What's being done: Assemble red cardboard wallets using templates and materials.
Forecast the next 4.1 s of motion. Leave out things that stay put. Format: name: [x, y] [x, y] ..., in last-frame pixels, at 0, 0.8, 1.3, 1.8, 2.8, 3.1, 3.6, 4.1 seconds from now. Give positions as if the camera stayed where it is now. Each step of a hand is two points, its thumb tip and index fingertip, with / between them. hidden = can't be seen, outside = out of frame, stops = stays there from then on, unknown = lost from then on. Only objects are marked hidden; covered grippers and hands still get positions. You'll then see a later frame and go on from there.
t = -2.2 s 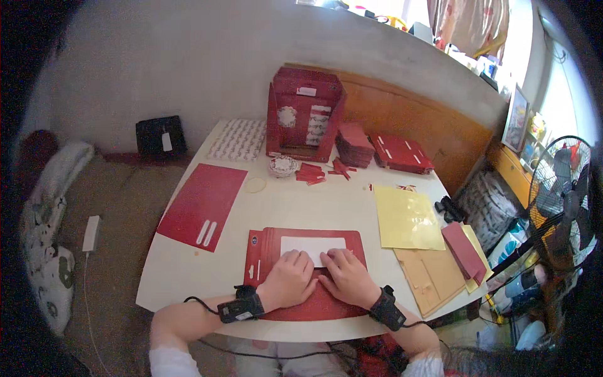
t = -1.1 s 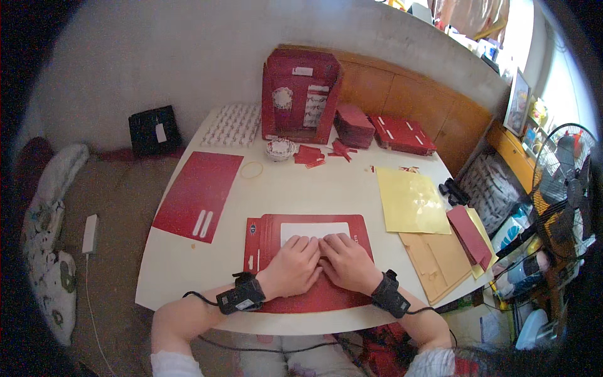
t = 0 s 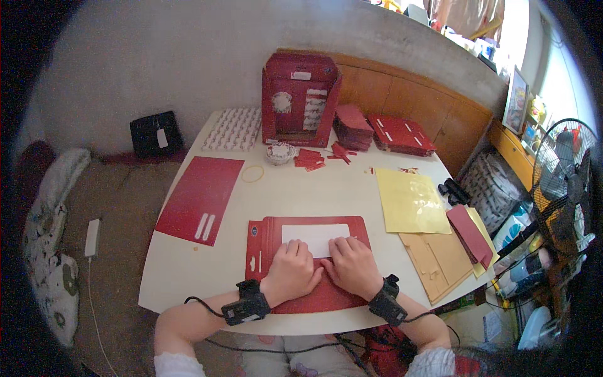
left hand: [319, 270]/[304, 260] [317, 268]/[301, 255] [317, 267]/[306, 246] [308, 251]/[307, 245] [305, 246]/[306, 237] [306, 249]/[304, 246] [311, 261]/[311, 251] [314, 268]/[314, 256]
right hand: [325, 261]/[331, 244] [330, 258]/[343, 245] [339, 249]/[344, 241] [333, 251]/[336, 245] [331, 248]/[331, 240] [330, 256]/[332, 252] [330, 264]/[332, 259] [332, 266]/[329, 251]

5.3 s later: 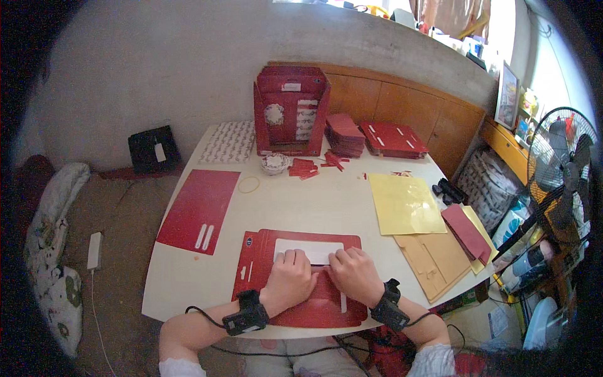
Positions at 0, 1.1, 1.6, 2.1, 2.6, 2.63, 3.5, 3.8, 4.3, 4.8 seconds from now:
left hand: [314, 275]/[302, 265] [315, 275]/[294, 262] [315, 276]/[297, 255] [315, 278]/[297, 261] [318, 276]/[303, 255] [318, 277]/[303, 256] [317, 281]/[309, 261] [318, 281]/[314, 259] [318, 278]/[315, 257] [317, 277]/[305, 267]
right hand: [328, 268]/[335, 264] [333, 269]/[337, 266] [329, 269]/[333, 258] [332, 271]/[335, 265] [330, 271]/[331, 260] [330, 271]/[331, 260] [329, 275]/[323, 254] [328, 274]/[320, 252] [328, 275]/[320, 253] [329, 273]/[327, 258]

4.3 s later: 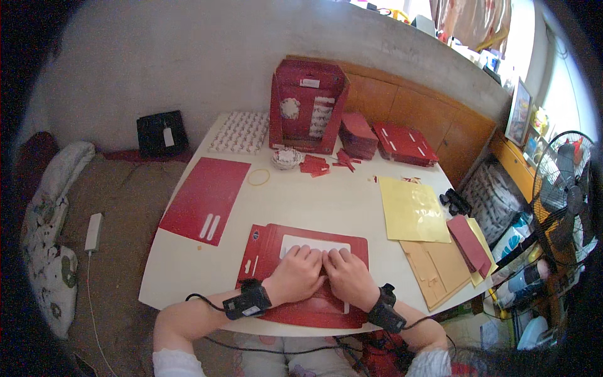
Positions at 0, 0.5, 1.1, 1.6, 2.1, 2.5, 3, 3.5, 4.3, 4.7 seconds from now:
left hand: [322, 277]/[320, 256] [321, 276]/[309, 265] [321, 275]/[304, 264] [321, 275]/[306, 260] [321, 278]/[319, 262] [322, 276]/[310, 260] [321, 274]/[305, 258] [318, 274]/[303, 255] [309, 253]/[311, 234] [324, 295]/[327, 253]
right hand: [332, 275]/[326, 253] [333, 273]/[332, 258] [334, 271]/[338, 265] [331, 269]/[337, 263] [332, 273]/[326, 255] [333, 270]/[333, 257] [331, 270]/[336, 261] [338, 268]/[346, 262] [344, 249]/[349, 250] [346, 244]/[360, 236]

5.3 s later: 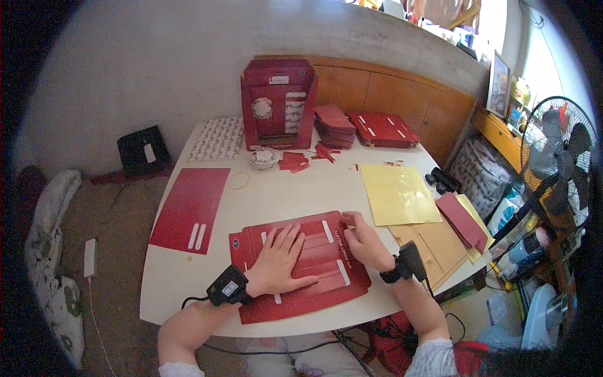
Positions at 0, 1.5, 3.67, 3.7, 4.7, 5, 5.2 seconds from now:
stack of red die-cut cardboard sheets: [300, 266] [299, 261] [292, 272] [292, 274] [298, 278] stops
left hand: [314, 279]/[300, 234] [317, 278]/[301, 224] [307, 260]/[294, 251] [306, 261]/[293, 252] [309, 265]/[312, 270] [314, 261]/[312, 270] [311, 261]/[304, 267]
right hand: [345, 230]/[343, 215] [341, 232]/[333, 228] [326, 255]/[319, 248] [324, 256]/[319, 249] [328, 249]/[326, 246] [320, 258]/[318, 254] [323, 255]/[320, 251]

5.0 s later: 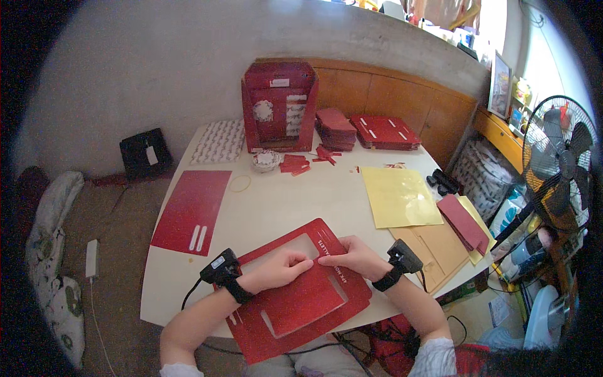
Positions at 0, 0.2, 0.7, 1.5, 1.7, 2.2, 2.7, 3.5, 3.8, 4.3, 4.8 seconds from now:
stack of red die-cut cardboard sheets: [294, 288] [297, 285] [300, 274] [293, 274] [294, 274] [290, 270] [287, 269] [289, 277] [288, 276] [290, 278] [292, 271]
left hand: [313, 263]/[311, 272] [310, 264]/[304, 270] [301, 261]/[294, 263] [316, 279]/[302, 255] [316, 275]/[305, 256] [311, 260]/[297, 238] [304, 256]/[291, 236] [304, 266]/[294, 258] [304, 266]/[299, 256] [304, 269]/[300, 261] [296, 264]/[292, 258]
right hand: [319, 261]/[317, 257] [322, 258]/[319, 254] [332, 244]/[330, 240] [330, 250]/[322, 251] [332, 251]/[321, 253] [334, 245]/[320, 244] [327, 248]/[321, 234] unknown

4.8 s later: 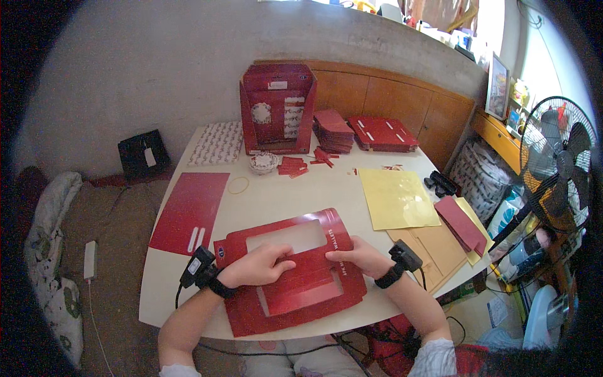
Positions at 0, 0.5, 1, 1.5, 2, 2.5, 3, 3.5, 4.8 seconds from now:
stack of red die-cut cardboard sheets: [291, 272] [295, 265] [293, 263] [288, 258] [288, 256] [290, 253] [287, 277] [291, 285] [297, 287]
left hand: [295, 265]/[290, 260] [291, 254]/[287, 247] [311, 277]/[303, 239] [307, 272]/[303, 238] [307, 270]/[307, 236] [306, 264]/[307, 233] [294, 267]/[289, 254] [300, 275]/[297, 267] [286, 288]/[293, 272]
right hand: [326, 256]/[321, 245] [332, 245]/[330, 241] [332, 242]/[326, 238] [333, 244]/[325, 239] [335, 242]/[325, 233] [335, 241]/[326, 230] [322, 257]/[316, 246] [318, 258]/[314, 253] [323, 262]/[322, 256]

